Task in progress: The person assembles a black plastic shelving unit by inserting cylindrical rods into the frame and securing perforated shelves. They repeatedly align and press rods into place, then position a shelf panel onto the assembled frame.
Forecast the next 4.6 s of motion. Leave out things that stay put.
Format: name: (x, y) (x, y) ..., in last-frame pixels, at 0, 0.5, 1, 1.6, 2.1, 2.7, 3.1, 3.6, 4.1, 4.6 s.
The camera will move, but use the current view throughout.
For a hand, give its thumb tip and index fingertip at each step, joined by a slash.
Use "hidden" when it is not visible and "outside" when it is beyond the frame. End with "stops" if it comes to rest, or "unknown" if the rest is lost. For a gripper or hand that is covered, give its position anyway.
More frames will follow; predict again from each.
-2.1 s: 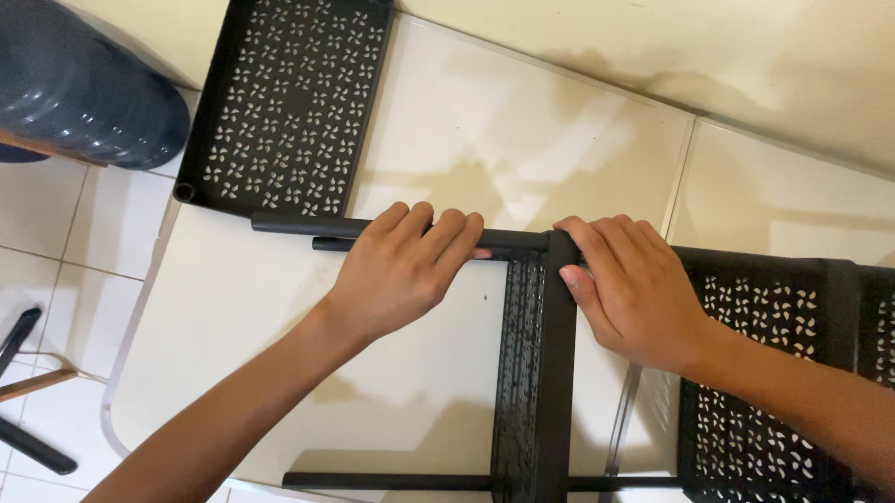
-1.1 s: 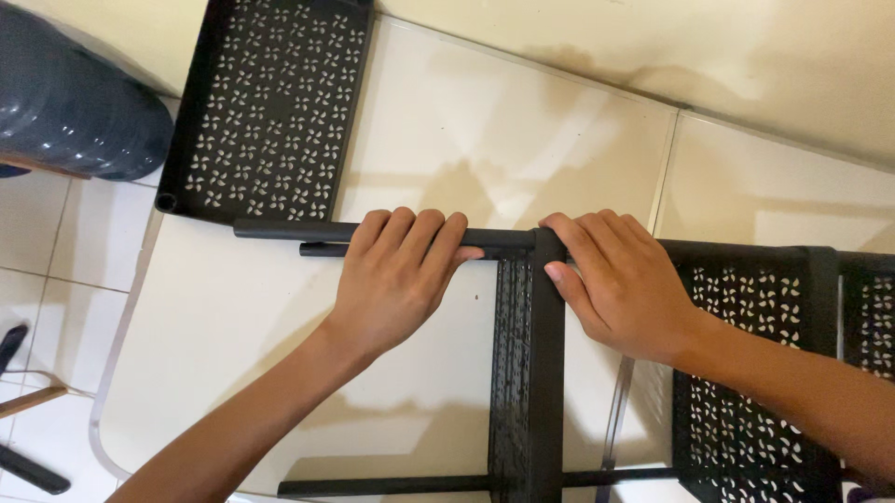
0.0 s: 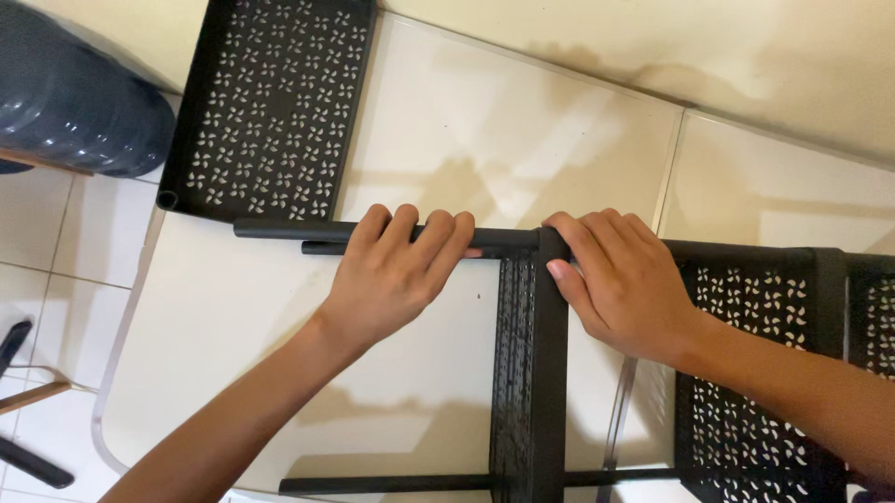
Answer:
left hand: (471, 244)/(458, 213) (483, 251)/(448, 253) (472, 245)/(448, 204) (468, 239)/(424, 248) (481, 247)/(455, 231) (485, 242)/(446, 249) (488, 247)/(480, 217) (500, 247)/(471, 246) (483, 244)/(483, 211) (501, 246)/(474, 242)

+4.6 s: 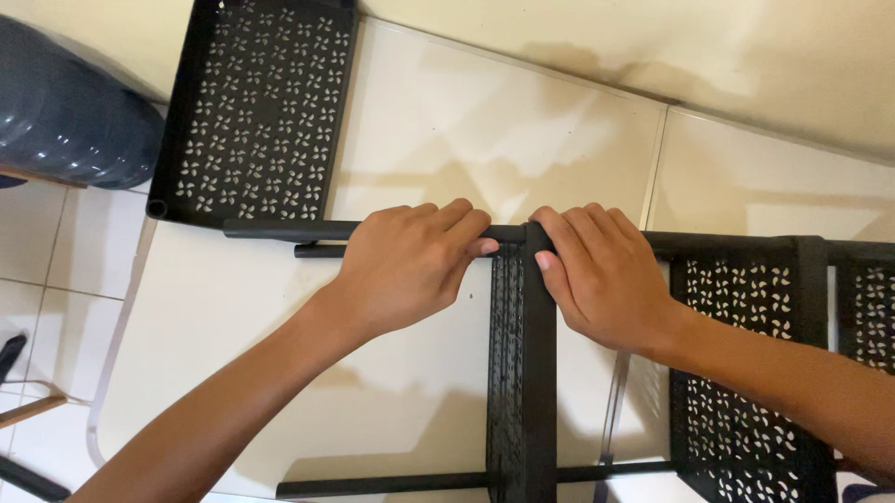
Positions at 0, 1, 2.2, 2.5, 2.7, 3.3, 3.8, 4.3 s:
black cylindrical rod: (376, 231) (419, 290) stops
black perforated shelf panel: (260, 109) (260, 109) (255, 105) (130, 140) (58, 190) (121, 450) outside outside
left hand: (492, 244)/(466, 240) (219, 231)/(196, 208) (177, 214)/(165, 166) (61, 276)/(32, 233) (3, 350)/outside outside outside outside
right hand: (543, 254)/(539, 217) (394, 180)/(407, 175) (350, 168)/(347, 148) (263, 190)/(262, 162) (220, 234)/(218, 196) outside/(325, 414) outside outside

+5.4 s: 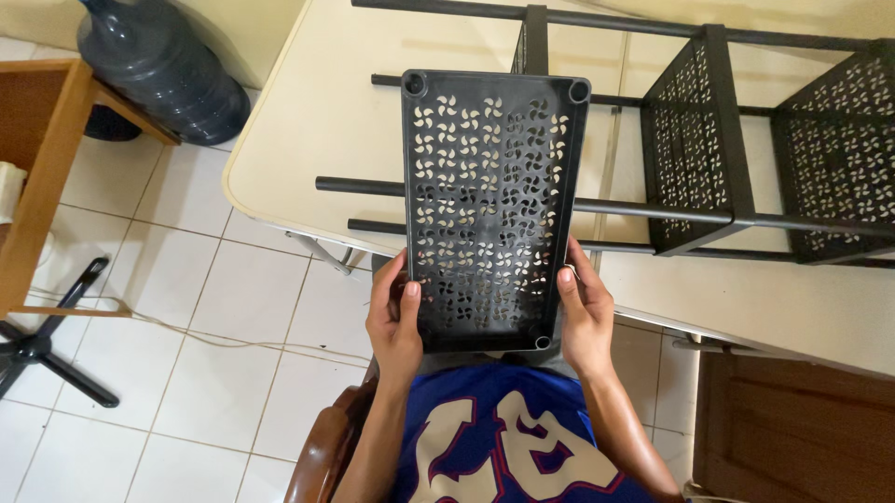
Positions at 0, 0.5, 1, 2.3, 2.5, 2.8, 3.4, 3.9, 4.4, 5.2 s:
black perforated shelf panel: (489, 214) (491, 208) (538, 195) (468, 230) (468, 227) (468, 227) (464, 225) (453, 225) (369, 215) (268, 120)
left hand: (412, 287)/(404, 255) (410, 280)/(402, 249) (504, 286)/(497, 241) (417, 273)/(407, 244) (415, 267)/(407, 239) (414, 265)/(407, 238) (411, 263)/(408, 241) (393, 263)/(397, 236) (302, 250)/(324, 228) (348, 263)/(303, 203)
right hand: (564, 271)/(566, 237) (573, 270)/(557, 238) (580, 293)/(592, 245) (540, 271)/(542, 235) (538, 272)/(542, 237) (537, 270)/(540, 235) (536, 272)/(539, 235) (534, 277)/(539, 237) (493, 337)/(480, 273) (312, 234)/(311, 176)

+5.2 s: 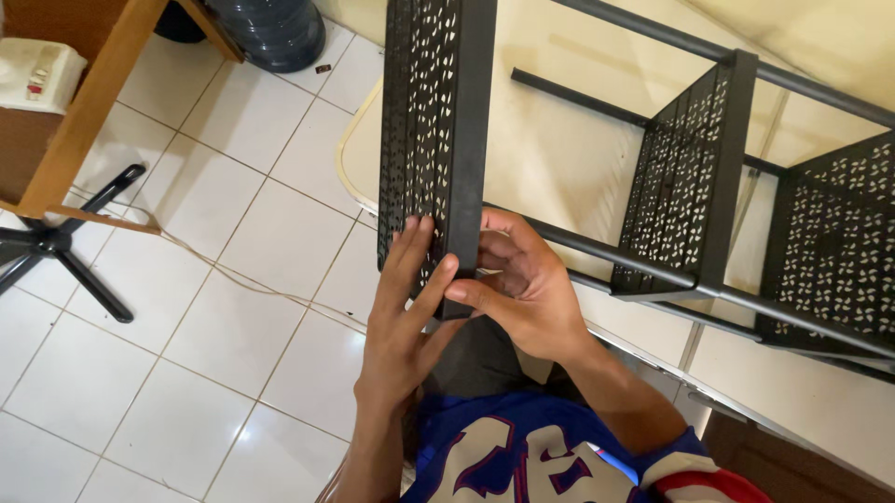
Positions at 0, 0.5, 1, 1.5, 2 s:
black perforated shelf panel: (436, 140) (445, 100) (496, 111) (510, 121) (501, 128)
left hand: (472, 316)/(458, 255) (445, 268)/(413, 209) (466, 262)/(439, 213) (504, 271)/(471, 228) (479, 264)/(467, 215)
right hand: (455, 289)/(465, 216) (429, 247)/(452, 160) (491, 241)/(505, 198) (524, 269)/(533, 243) (515, 267)/(530, 243)

